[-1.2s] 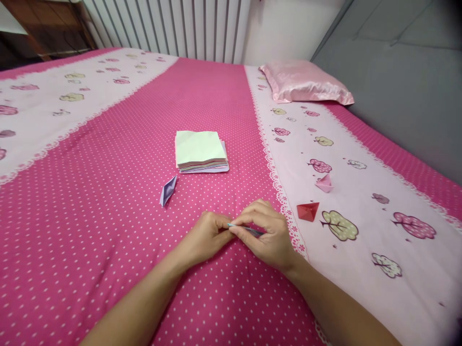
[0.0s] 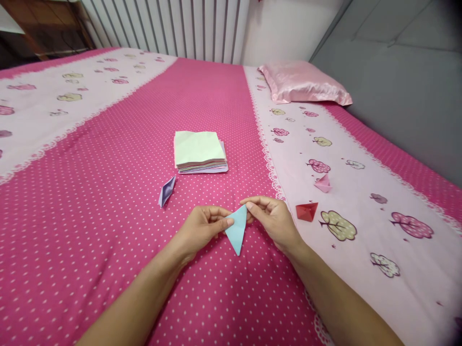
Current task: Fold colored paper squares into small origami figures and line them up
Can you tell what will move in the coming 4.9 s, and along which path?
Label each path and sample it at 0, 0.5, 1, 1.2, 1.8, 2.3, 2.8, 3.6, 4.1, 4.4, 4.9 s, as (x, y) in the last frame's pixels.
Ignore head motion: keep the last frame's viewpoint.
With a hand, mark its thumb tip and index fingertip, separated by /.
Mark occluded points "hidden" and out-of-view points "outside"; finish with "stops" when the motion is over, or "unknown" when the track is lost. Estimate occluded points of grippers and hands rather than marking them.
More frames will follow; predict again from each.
light blue origami paper: (238, 229) (235, 222) (231, 216) (231, 215) (232, 215) (232, 213) (237, 218) stops
left hand: (239, 221)/(239, 222) (235, 214)/(235, 216) (229, 206)/(230, 208) (230, 206)/(230, 208) (229, 208)/(230, 210) (228, 207)/(229, 208) (236, 213)/(235, 212) (241, 221)/(233, 214) (232, 221)/(243, 217) (230, 221)/(238, 221) (223, 218)/(233, 205)
right hand: (246, 204)/(241, 204) (245, 208)/(240, 196) (237, 221)/(233, 207) (236, 221)/(233, 207) (237, 219)/(233, 208) (238, 218)/(232, 205) (237, 218)/(233, 207) (241, 220)/(234, 206) (241, 220)/(232, 209) (240, 221)/(231, 209) (250, 216)/(237, 209)

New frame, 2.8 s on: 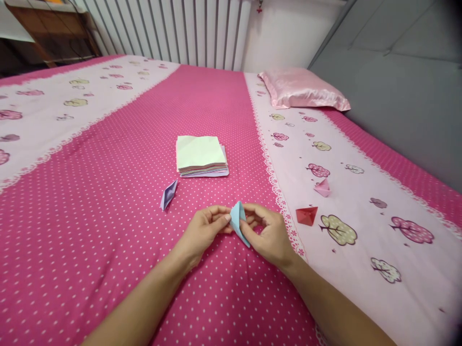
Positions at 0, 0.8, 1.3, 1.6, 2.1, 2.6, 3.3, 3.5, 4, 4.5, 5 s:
left hand: (237, 216)/(236, 215) (242, 225)/(235, 217) (233, 224)/(244, 221) (231, 224)/(239, 224) (224, 221)/(234, 209) (232, 216)/(241, 206) (241, 216)/(239, 206) (240, 218)/(241, 218) (239, 221)/(243, 224) (249, 230)/(249, 242) (252, 236)/(255, 233)
right hand: (238, 221)/(234, 210) (242, 223)/(235, 210) (242, 223)/(233, 212) (241, 225)/(232, 213) (251, 220)/(238, 213) (251, 220)/(242, 213) (243, 218)/(250, 200) (241, 220)/(248, 200) (241, 218)/(238, 218) (245, 211)/(246, 215) (247, 210)/(247, 213)

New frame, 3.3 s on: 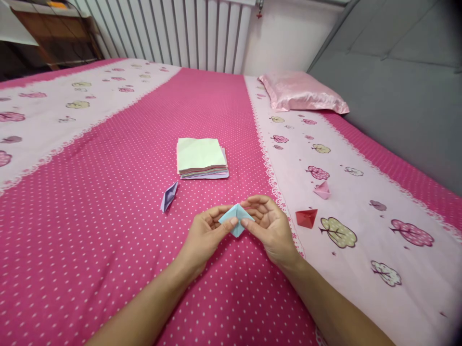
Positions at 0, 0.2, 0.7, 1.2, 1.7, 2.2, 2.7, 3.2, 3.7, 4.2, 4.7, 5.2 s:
light blue origami paper: (237, 218) (237, 219) (234, 224) (240, 229) (243, 227) (243, 244) (228, 220) (229, 222) (231, 224) (234, 226) (238, 223) (238, 224)
left hand: (241, 218)/(239, 208) (240, 220)/(241, 220) (239, 223)/(243, 226) (249, 232)/(249, 245) (252, 238)/(255, 235) (247, 234)/(240, 247) (229, 211)/(229, 219) (232, 213)/(232, 221) (233, 212)/(233, 225) (234, 213)/(242, 226) (245, 227)/(250, 218) (241, 220)/(248, 223)
right hand: (243, 220)/(250, 202) (241, 222)/(248, 202) (241, 221)/(238, 220) (245, 214)/(246, 217) (247, 212)/(247, 215) (239, 226)/(240, 227) (242, 228)/(230, 216) (236, 240)/(228, 222) (235, 231)/(227, 223) (235, 226)/(233, 224) (239, 220)/(237, 222) (242, 215)/(251, 214)

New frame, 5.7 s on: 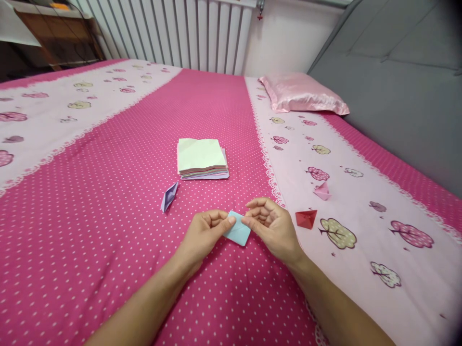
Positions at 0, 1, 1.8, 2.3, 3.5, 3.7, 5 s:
light blue origami paper: (238, 229) (238, 208) (235, 214) (237, 211) (238, 214) (235, 219) (237, 222)
left hand: (239, 219)/(239, 225) (231, 213)/(229, 212) (236, 218)/(234, 216) (238, 221)/(234, 217) (238, 219)/(241, 213) (239, 219)/(239, 221) (233, 214)/(232, 210)
right hand: (241, 218)/(247, 207) (237, 224)/(235, 214) (244, 216)/(242, 213) (246, 220)/(246, 216) (245, 218)/(254, 211) (241, 224)/(248, 214) (240, 228)/(236, 210)

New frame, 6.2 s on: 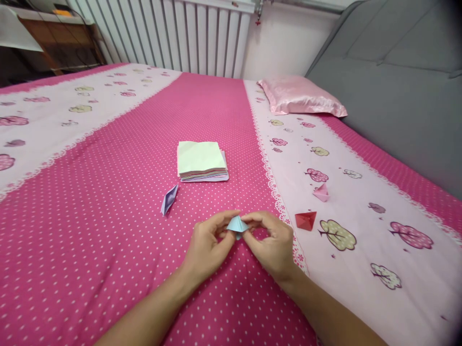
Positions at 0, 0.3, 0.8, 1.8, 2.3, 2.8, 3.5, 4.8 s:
left hand: (240, 232)/(243, 214) (241, 223)/(240, 206) (238, 226)/(240, 206) (246, 233)/(237, 236) (243, 232)/(238, 232) (234, 222)/(236, 221) (231, 225)/(234, 226) (231, 229)/(234, 231)
right hand: (246, 226)/(242, 221) (248, 222)/(238, 217) (244, 224)/(241, 218) (240, 225)/(239, 225) (241, 221)/(238, 219) (241, 223)/(237, 220) (240, 226)/(236, 225) (240, 229)/(236, 229)

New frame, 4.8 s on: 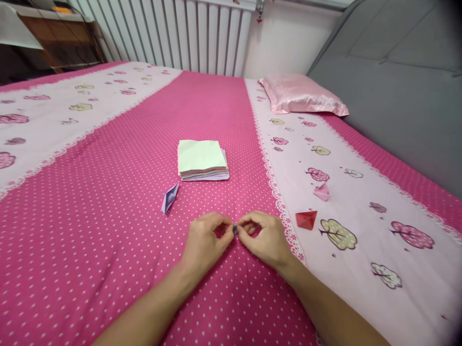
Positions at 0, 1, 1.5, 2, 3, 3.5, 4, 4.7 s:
light blue origami paper: (235, 230) (234, 222) (232, 222) (233, 223) (233, 221) (233, 222) (246, 204) (337, 185)
left hand: (231, 227)/(234, 230) (218, 222)/(220, 224) (219, 222)/(220, 224) (224, 226)/(231, 222) (232, 227)/(233, 217) (221, 230)/(225, 215) (217, 219)/(219, 208) (219, 213)/(216, 207)
right hand: (240, 227)/(237, 228) (249, 221)/(248, 221) (247, 227)/(235, 224) (245, 229)/(235, 225) (246, 227)/(239, 219) (249, 227)/(238, 214) (263, 209)/(255, 209) (347, 193)/(340, 189)

